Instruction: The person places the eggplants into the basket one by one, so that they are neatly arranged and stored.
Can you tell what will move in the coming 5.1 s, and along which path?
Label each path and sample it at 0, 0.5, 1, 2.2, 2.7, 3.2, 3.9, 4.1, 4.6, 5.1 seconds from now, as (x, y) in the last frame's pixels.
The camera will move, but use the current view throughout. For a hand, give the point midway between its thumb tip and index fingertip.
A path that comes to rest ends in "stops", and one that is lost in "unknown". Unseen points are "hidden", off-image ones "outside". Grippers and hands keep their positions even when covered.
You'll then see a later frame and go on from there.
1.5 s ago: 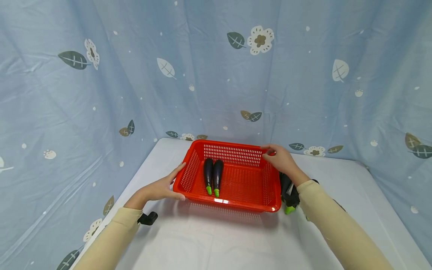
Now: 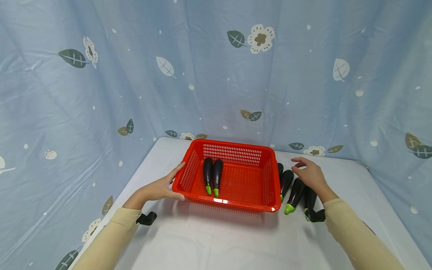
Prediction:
dark purple eggplant with green stem: (311, 200) (311, 200) (311, 200) (311, 195) (311, 194) (310, 189) (306, 181) (302, 180) (295, 177) (290, 172)
right hand: (293, 164) (306, 170) (313, 178) (313, 183) (313, 181) (312, 175) (307, 168) (303, 166) (296, 163) (291, 156)

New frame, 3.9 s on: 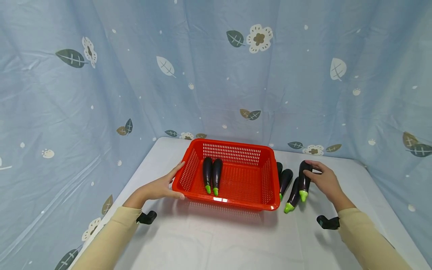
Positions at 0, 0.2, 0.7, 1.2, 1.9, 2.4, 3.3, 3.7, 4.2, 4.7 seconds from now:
dark purple eggplant with green stem: (304, 179) (301, 178) (294, 175) (289, 169) (276, 163) (266, 161) (246, 161) (238, 166) (235, 170) (230, 174)
right hand: (306, 166) (302, 165) (295, 162) (290, 155) (276, 149) (264, 146) (244, 148) (235, 153) (230, 158) (225, 163)

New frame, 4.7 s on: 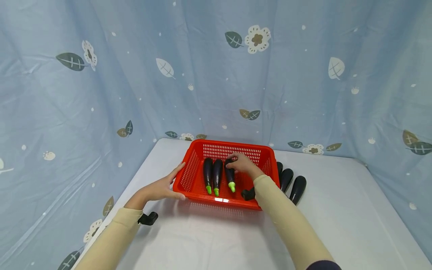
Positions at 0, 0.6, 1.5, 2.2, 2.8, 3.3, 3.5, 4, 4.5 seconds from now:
right hand: (225, 163) (226, 168) (237, 158) (255, 150) (274, 152) (288, 162) (293, 165) (300, 176) (298, 179)

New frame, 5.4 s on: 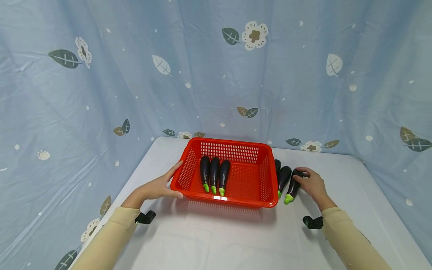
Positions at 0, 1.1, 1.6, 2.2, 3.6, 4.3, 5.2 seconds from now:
dark purple eggplant with green stem: (294, 186) (294, 180) (287, 171) (280, 159) (247, 165) (238, 171) (233, 178)
right hand: (297, 175) (297, 168) (290, 157) (282, 146) (243, 152) (234, 160) (231, 167)

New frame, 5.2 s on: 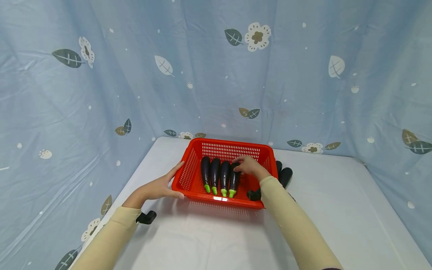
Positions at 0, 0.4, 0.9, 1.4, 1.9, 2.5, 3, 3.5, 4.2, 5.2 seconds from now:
dark purple eggplant with green stem: (286, 177) (286, 177) (286, 177) (286, 177) (286, 177) (286, 177) (286, 177) (291, 182) (306, 190) (307, 190)
right hand: (232, 168) (234, 166) (239, 161) (249, 155) (265, 152) (283, 156) (289, 168) (287, 171) (304, 175) (302, 176)

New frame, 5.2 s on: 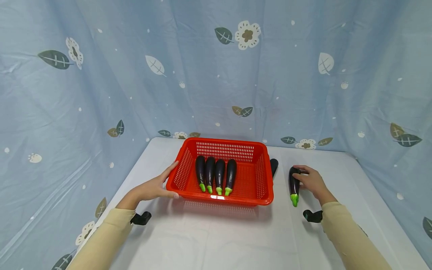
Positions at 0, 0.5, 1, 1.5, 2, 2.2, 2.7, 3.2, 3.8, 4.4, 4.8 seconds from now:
dark purple eggplant with green stem: (294, 185) (295, 184) (291, 178) (285, 170) (274, 161) (269, 160) (256, 162) (246, 165) (242, 171) (235, 177) (236, 177)
right hand: (295, 172) (296, 169) (291, 163) (284, 155) (273, 146) (268, 145) (253, 147) (242, 151) (238, 158) (234, 165) (235, 166)

